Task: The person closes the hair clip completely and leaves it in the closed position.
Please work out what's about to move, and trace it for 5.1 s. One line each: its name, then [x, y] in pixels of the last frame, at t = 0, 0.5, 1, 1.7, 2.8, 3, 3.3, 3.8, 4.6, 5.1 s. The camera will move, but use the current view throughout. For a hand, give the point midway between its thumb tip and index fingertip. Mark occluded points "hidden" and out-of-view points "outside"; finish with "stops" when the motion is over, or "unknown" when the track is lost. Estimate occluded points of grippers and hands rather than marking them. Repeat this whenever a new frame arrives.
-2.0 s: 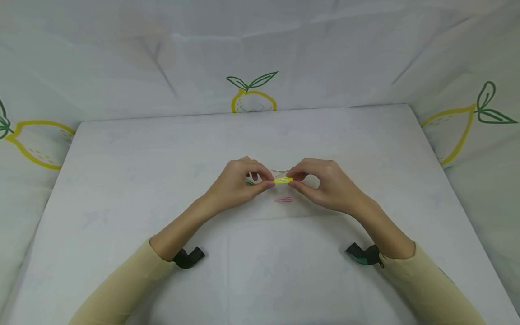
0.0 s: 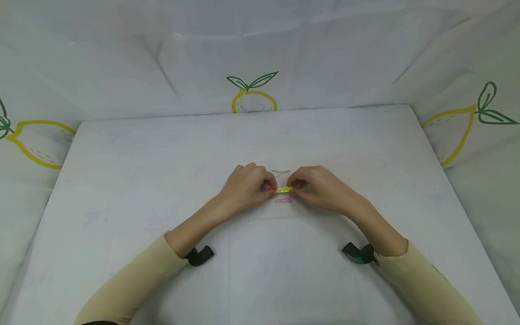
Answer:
left hand: [278, 192] [279, 194] [279, 194] [280, 194] [279, 191] [279, 190] [280, 187] [280, 183] [278, 175] [280, 176]
right hand: [297, 191] [298, 192] [298, 192] [298, 191] [298, 186] [297, 185] [296, 184] [296, 180] [297, 174] [296, 174]

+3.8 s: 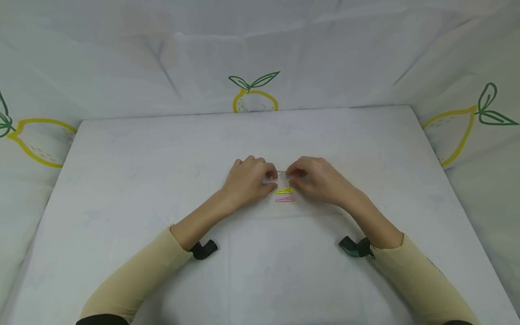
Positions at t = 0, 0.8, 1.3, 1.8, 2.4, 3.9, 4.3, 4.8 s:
left hand: [281, 183] [279, 175] [281, 175] [282, 175] [282, 176] [281, 168] stops
right hand: [297, 179] [297, 174] [297, 174] [296, 173] [296, 173] [293, 164] stops

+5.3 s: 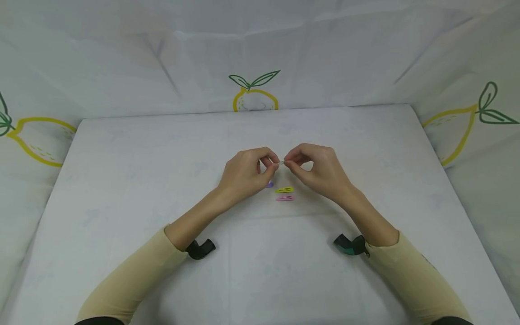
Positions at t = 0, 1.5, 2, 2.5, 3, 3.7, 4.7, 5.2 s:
left hand: [282, 166] [282, 168] [282, 167] [282, 167] [282, 168] [279, 167] [278, 171] [279, 176]

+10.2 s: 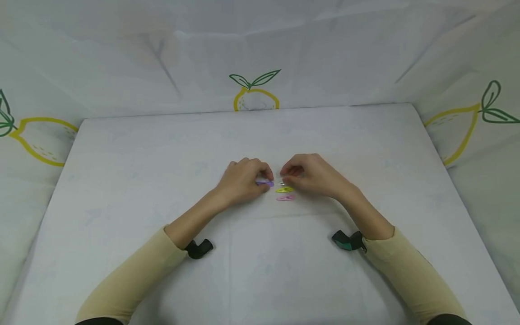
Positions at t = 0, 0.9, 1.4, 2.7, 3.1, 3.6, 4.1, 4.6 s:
right hand: [290, 179] [282, 181] [279, 183] [278, 184] [278, 184] [280, 184] [282, 180] [282, 176]

